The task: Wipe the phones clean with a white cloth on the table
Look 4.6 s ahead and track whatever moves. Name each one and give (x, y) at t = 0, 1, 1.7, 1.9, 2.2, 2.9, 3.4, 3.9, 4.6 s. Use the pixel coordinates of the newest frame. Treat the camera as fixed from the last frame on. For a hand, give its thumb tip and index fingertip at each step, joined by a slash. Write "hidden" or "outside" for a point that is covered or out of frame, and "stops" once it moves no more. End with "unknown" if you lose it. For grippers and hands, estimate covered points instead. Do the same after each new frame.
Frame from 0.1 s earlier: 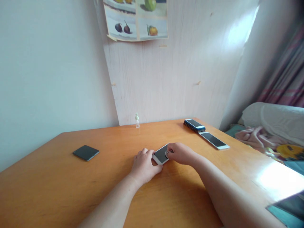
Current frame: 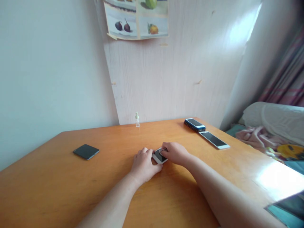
small white cloth: (161, 151) (159, 151) (165, 156) (157, 150) (171, 148) (175, 153) (173, 151) (170, 153) (166, 155)
right hand: (165, 151)/(165, 152) (163, 150)/(163, 151) (168, 157)/(167, 158) (160, 150)/(161, 151) (172, 147)/(175, 148) (176, 153)/(178, 154) (173, 150)/(176, 151) (172, 154)/(174, 155) (168, 155)/(171, 157)

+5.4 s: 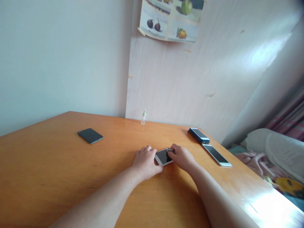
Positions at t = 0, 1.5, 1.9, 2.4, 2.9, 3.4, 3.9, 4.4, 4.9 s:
white smartphone: (165, 156) (161, 148) (159, 145) (189, 141) (215, 151) (215, 150) (217, 153) stops
small white cloth: (169, 151) (179, 148) (182, 150) stops
black smartphone with gray back: (90, 136) (90, 136) (90, 136) (90, 136) (90, 136) (90, 136) (90, 136) (90, 136) (82, 135)
left hand: (161, 167)/(157, 158) (158, 156)/(152, 152) (158, 152)/(149, 148) (159, 156)/(153, 150) (158, 155)/(153, 150) (157, 156)/(153, 150) (158, 155)/(153, 150) (136, 141)/(129, 138) (104, 137)/(90, 132)
right hand: (170, 153)/(171, 154) (182, 143)/(183, 142) (157, 149)/(158, 156) (198, 149)/(197, 152) (226, 156)/(226, 157) (227, 157)/(228, 158) (196, 151)/(197, 154) (186, 157)/(185, 159) (185, 157)/(184, 160)

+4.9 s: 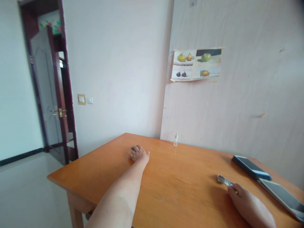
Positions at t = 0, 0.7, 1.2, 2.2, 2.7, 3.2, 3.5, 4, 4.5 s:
small white cloth: (224, 181) (224, 181) (224, 181) (224, 178) (220, 177) (203, 176) (199, 177) (208, 176) (211, 176)
black smartphone with gray back: (135, 149) (138, 148) (163, 151) (196, 176) (197, 177) (196, 177) (196, 178) (197, 178) (199, 179)
left hand: (148, 152)/(140, 147) (146, 153)/(142, 148) (168, 155)/(159, 146) (200, 189)/(190, 169) (195, 186)/(190, 171) (195, 187)/(187, 178) (196, 188)/(189, 180) stops
right hand: (228, 188)/(230, 194) (229, 187)/(229, 192) (231, 185)/(230, 190) (232, 185)/(231, 189) (220, 174)/(223, 178) (206, 178)/(203, 179) (204, 177)/(203, 182) (208, 176)/(208, 178) (210, 176)/(210, 178)

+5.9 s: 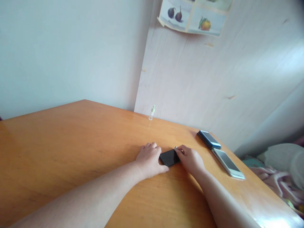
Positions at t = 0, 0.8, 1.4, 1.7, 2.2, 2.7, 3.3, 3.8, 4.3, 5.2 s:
small white cloth: (176, 149) (179, 155) (176, 157) (175, 153) (174, 151) (171, 150) (166, 153) (167, 155) (182, 146) hidden
black smartphone with gray back: (170, 158) (170, 157) (170, 158) (170, 158) (169, 158) (168, 158) (169, 155) (170, 154) (173, 148) (174, 151)
left hand: (168, 171)/(161, 157) (168, 171)/(160, 158) (169, 171)/(160, 158) (168, 171)/(160, 157) (169, 173)/(160, 158) (169, 171)/(160, 158) (166, 168)/(163, 155) (165, 164)/(165, 158) (167, 151)/(162, 158) (167, 155)/(166, 153)
right hand: (176, 150)/(175, 152) (182, 156)/(182, 158) (180, 159)/(178, 160) (177, 155)/(176, 156) (176, 156)/(170, 151) (173, 158)/(167, 151) (171, 161)/(163, 156) (171, 160)/(165, 160) (184, 146)/(181, 147) (183, 144)/(179, 145)

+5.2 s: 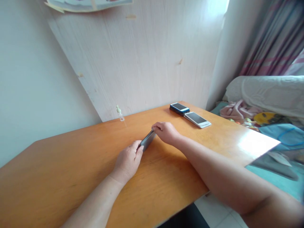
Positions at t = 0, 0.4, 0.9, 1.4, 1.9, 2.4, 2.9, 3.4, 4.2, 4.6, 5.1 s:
left hand: (142, 148)/(143, 146) (143, 149)/(144, 146) (143, 149)/(145, 148) (143, 149)/(144, 148) (143, 149)/(144, 148) (143, 148)/(144, 147) (144, 149)/(145, 148) (144, 149)/(146, 148) (141, 146)/(143, 148) (139, 144)/(142, 142) (147, 155)/(141, 146)
right hand: (154, 129)/(152, 131) (151, 132)/(150, 136) (154, 130)/(153, 134) (155, 128)/(155, 133) (157, 128)/(157, 132) (157, 127)/(157, 131) (157, 127)/(157, 131) (154, 131)/(153, 134) (154, 133)/(151, 131) (155, 135)/(152, 134) (153, 136)/(153, 137)

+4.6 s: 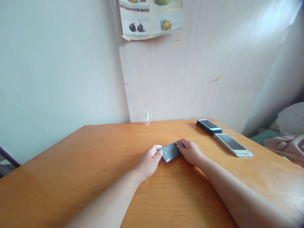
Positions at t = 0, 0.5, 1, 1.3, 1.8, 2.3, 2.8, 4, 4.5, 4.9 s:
small white cloth: (179, 144) (176, 145) (175, 147) (168, 148) (159, 158) (160, 157) (166, 153) (161, 157) (161, 154) (160, 154)
left hand: (163, 151)/(165, 150) (169, 164)/(164, 154) (168, 166)/(162, 156) (164, 164)/(159, 148) (166, 163)/(160, 149) (167, 164)/(161, 153) (169, 167)/(162, 159) (168, 165)/(163, 159) (167, 164)/(162, 155) (167, 164)/(161, 150)
right hand: (179, 146)/(176, 144) (177, 147)/(176, 148) (177, 147)/(176, 149) (170, 156)/(165, 154) (164, 162)/(157, 157) (165, 165)/(159, 158) (171, 165)/(167, 156) (167, 165)/(161, 156) (167, 162)/(161, 155) (167, 162)/(161, 155)

